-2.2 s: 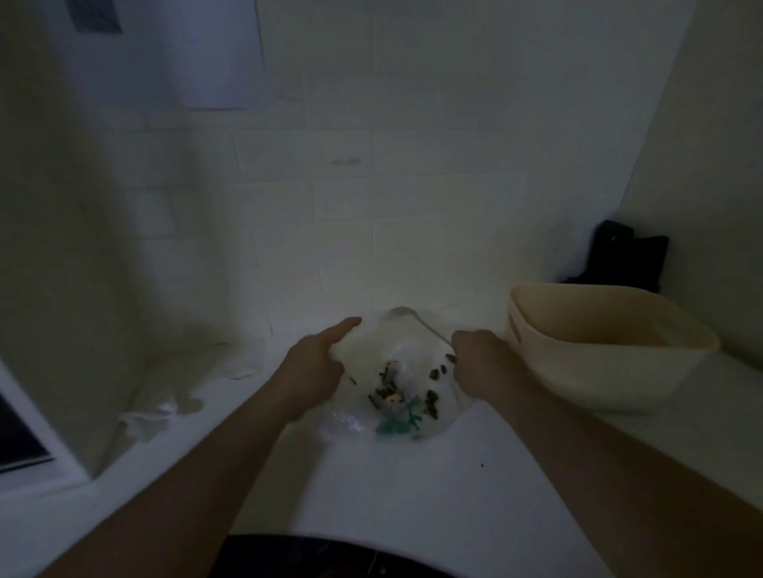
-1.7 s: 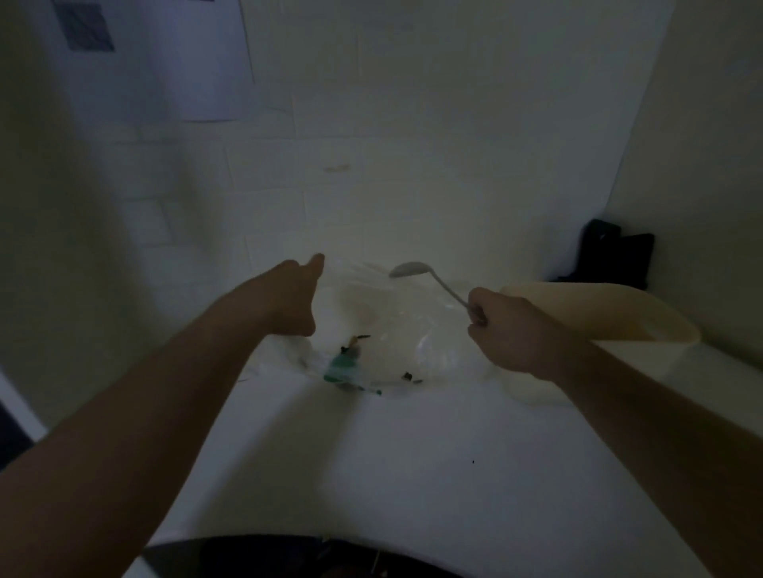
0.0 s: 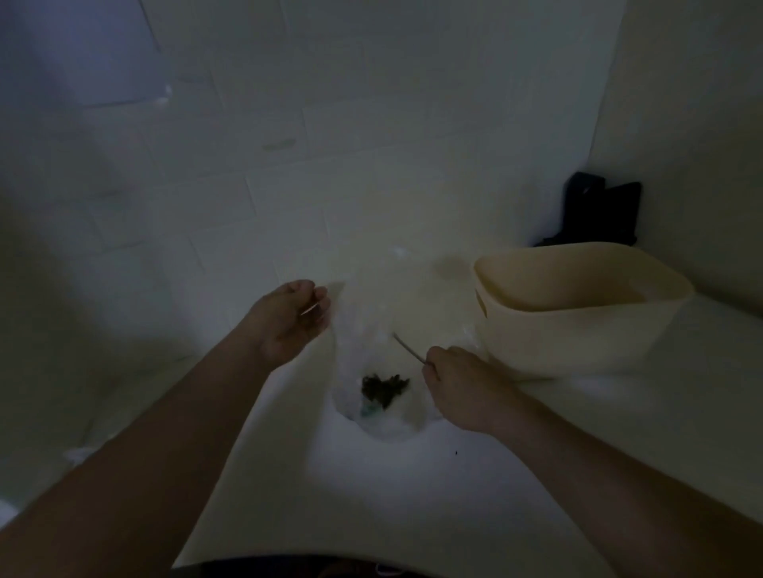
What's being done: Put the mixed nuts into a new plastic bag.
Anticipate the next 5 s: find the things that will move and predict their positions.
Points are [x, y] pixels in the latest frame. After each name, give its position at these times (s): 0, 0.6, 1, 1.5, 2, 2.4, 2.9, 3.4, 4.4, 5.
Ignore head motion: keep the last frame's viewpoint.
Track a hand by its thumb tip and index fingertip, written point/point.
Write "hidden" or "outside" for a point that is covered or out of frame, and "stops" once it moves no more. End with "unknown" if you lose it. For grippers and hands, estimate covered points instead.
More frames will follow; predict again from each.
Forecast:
metal ladle: [412, 352] [410, 368] [428, 356] [424, 356] [432, 350] [440, 357] [447, 358] [430, 348] [436, 363] [437, 365]
large clear plastic bag with green print: [391, 355] [378, 342] [383, 335] [383, 339] [396, 360] [400, 359] [404, 363] [398, 383] [387, 375] [379, 375]
mixed nuts: [384, 389] [373, 362] [381, 348] [392, 366] [415, 379] [411, 372] [419, 381] [406, 399] [417, 401] [408, 391]
left hand: [315, 293]/[318, 291] [331, 341]/[336, 333] [346, 320]/[345, 318] [360, 299]/[346, 302] [368, 363]/[359, 348] [372, 333]/[366, 327] [382, 343]/[385, 335] [386, 412]/[376, 361] [348, 399]/[376, 397] [333, 379]/[346, 363]
right hand: [437, 357]/[436, 371] [434, 372]/[439, 384] [454, 364]/[454, 379] [444, 364]/[456, 380] [453, 365]/[458, 381] [458, 371]/[468, 383] [459, 373]/[473, 381] [454, 369]/[452, 378] [461, 379]/[461, 391] [455, 380]/[460, 392]

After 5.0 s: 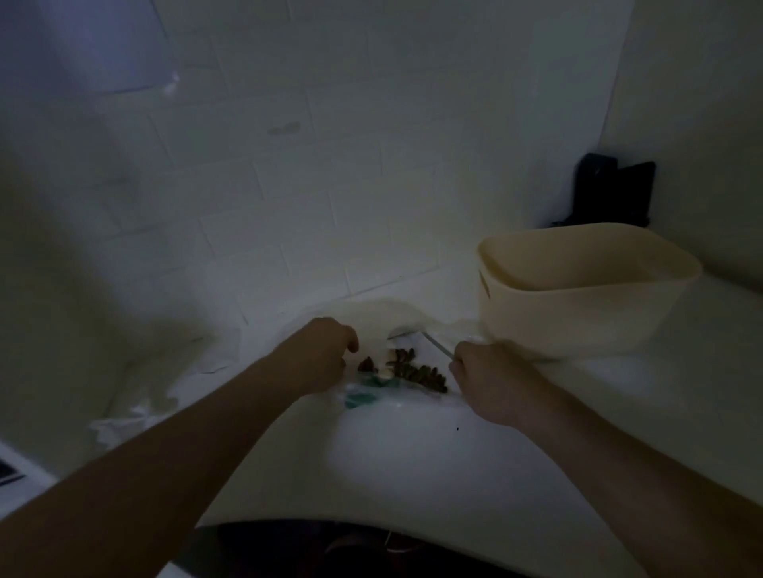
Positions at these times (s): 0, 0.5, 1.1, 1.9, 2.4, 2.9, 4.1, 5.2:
metal ladle: [440, 346] [435, 336] [428, 357] [444, 327] [436, 315] hidden hidden [439, 340]
large clear plastic bag with green print: [384, 355] [385, 336] [394, 314] [383, 327] [387, 341] [380, 348] stops
mixed nuts: [411, 371] [409, 362] [414, 344] [425, 349] [420, 344] [409, 352] stops
left hand: [339, 359]/[352, 344] [338, 341]/[355, 303] [378, 313]/[378, 269] [366, 343]/[363, 298] [414, 409]/[403, 313] [411, 318]/[417, 294] [389, 327]/[381, 320] [399, 327]/[387, 332]
right hand: [458, 360]/[462, 372] [450, 352]/[461, 367] [437, 364]/[442, 369] [459, 345]/[454, 335] [455, 350]/[450, 336] [418, 360]/[422, 341] [373, 344]/[381, 337] [475, 363]/[427, 365]

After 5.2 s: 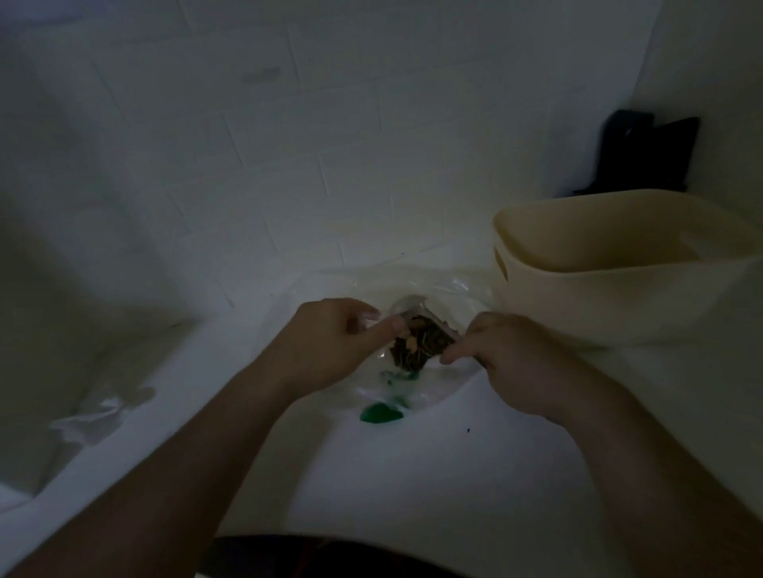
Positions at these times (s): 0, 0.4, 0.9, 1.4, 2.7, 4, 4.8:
metal ladle: [446, 328] [449, 322] [495, 268] [477, 307] [501, 305] [424, 283] [419, 298]
small clear zip bag: [374, 325] [379, 338] [387, 322] [386, 333] [370, 312] [389, 323] [386, 313]
left hand: [400, 316]/[386, 320] [404, 347]/[383, 306] [402, 331]/[386, 313] [387, 343]/[383, 321] [385, 332]/[379, 298] [420, 328]/[392, 315] [414, 306]/[379, 318]
right hand: [488, 354]/[432, 356] [456, 315]/[429, 313] [486, 264]/[497, 281] [468, 307]/[469, 319] [511, 279]/[484, 314] [408, 279]/[408, 302] [408, 289]/[399, 298]

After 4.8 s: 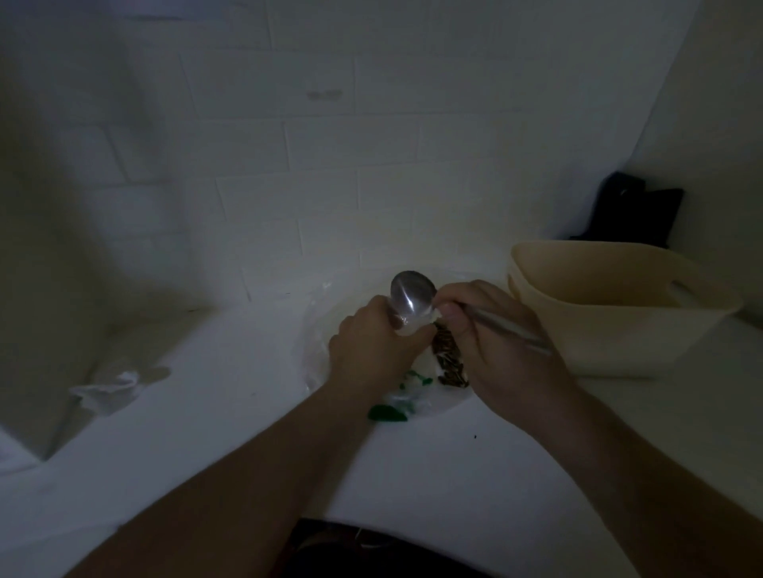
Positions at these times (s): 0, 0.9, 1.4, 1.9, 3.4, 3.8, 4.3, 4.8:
metal ladle: [459, 309] [505, 308] [513, 311] [507, 327] [498, 279] [486, 301] [485, 316] [503, 314]
large clear plastic bag with green print: [387, 346] [387, 346] [387, 346] [387, 346] [387, 346] [387, 346] [387, 346] [400, 312]
small clear zip bag: [411, 322] [426, 332] [439, 302] [438, 325] [429, 316] [431, 323] [419, 322] [391, 331]
mixed nuts: [449, 358] [449, 358] [465, 356] [458, 354] [461, 280] [458, 353] stops
left hand: [440, 318]/[402, 326] [444, 311]/[426, 333] [455, 289]/[450, 298] [455, 310]/[454, 329] [457, 308]/[432, 297] [449, 311]/[431, 311] [436, 295]/[428, 313] [400, 324]/[392, 338]
right hand: [453, 299]/[438, 308] [486, 301]/[490, 328] [498, 322]/[490, 325] [503, 309]/[492, 342] [495, 268]/[475, 280] [482, 293]/[459, 290] [483, 313]/[465, 303] [498, 306]/[486, 337]

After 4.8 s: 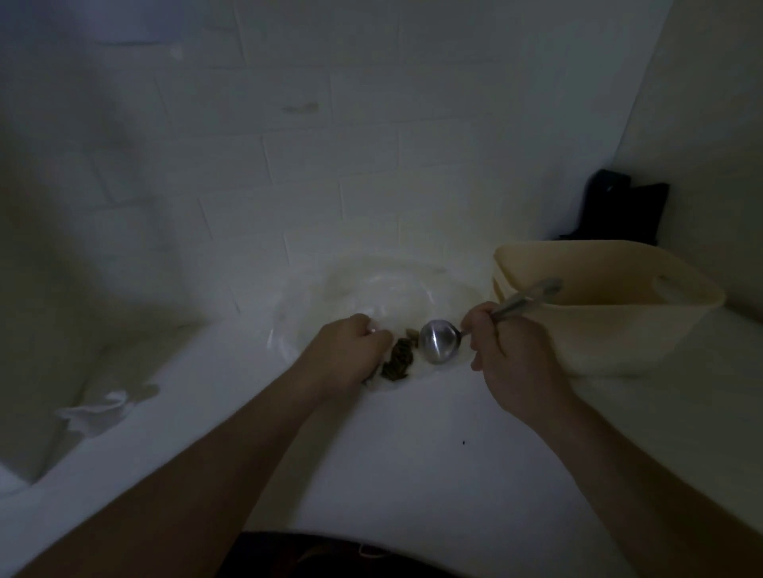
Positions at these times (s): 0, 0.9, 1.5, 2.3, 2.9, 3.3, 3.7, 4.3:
metal ladle: [486, 318] [474, 319] [484, 314] [447, 327] [468, 327] [463, 331] [459, 331] [483, 319]
large clear plastic bag with green print: [376, 322] [392, 317] [389, 325] [373, 321] [407, 318] [391, 321] [364, 327] [359, 323]
small clear zip bag: [376, 340] [373, 312] [355, 318] [347, 318] [370, 282] [342, 293] [356, 332] [349, 314]
mixed nuts: [399, 358] [416, 346] [384, 367] [391, 347] [412, 350] [402, 356] [398, 359] [418, 351]
left hand: [384, 332]/[377, 347] [380, 337]/[369, 307] [363, 345]/[364, 315] [371, 348]/[352, 322] [384, 309]/[378, 284] [361, 316]/[352, 303] [359, 358]/[356, 333] [369, 332]/[354, 319]
right hand: [480, 310]/[471, 342] [462, 308]/[455, 339] [478, 300]/[463, 331] [439, 318]/[431, 346] [460, 318]/[441, 341] [463, 318]/[442, 342] [450, 320]/[434, 345] [480, 305]/[459, 330]

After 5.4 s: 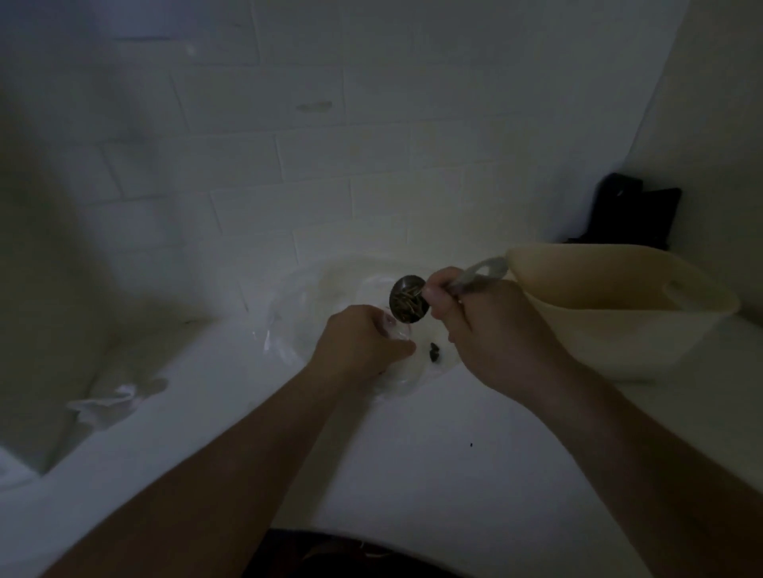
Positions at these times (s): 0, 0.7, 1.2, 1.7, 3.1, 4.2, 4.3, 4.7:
metal ladle: [448, 287] [468, 297] [485, 316] [486, 328] [507, 301] [468, 323] [464, 347] [463, 374]
small clear zip bag: [395, 330] [391, 322] [416, 327] [416, 329] [417, 348] [392, 331] [394, 322] [397, 304]
mixed nuts: [409, 304] hidden hidden hidden hidden [393, 358] [398, 339] [400, 322]
left hand: [409, 343]/[391, 344] [416, 332]/[397, 335] [441, 346]/[410, 334] [417, 336]/[406, 331] [435, 373]/[421, 326] [410, 323]/[390, 299] [407, 306]/[392, 293] [420, 285]/[404, 286]
right hand: [432, 284]/[432, 307] [454, 297]/[439, 308] [482, 357]/[475, 329] [478, 324]/[474, 345] [498, 289]/[478, 311] [465, 334]/[450, 319] [461, 365]/[447, 336] [494, 372]/[438, 338]

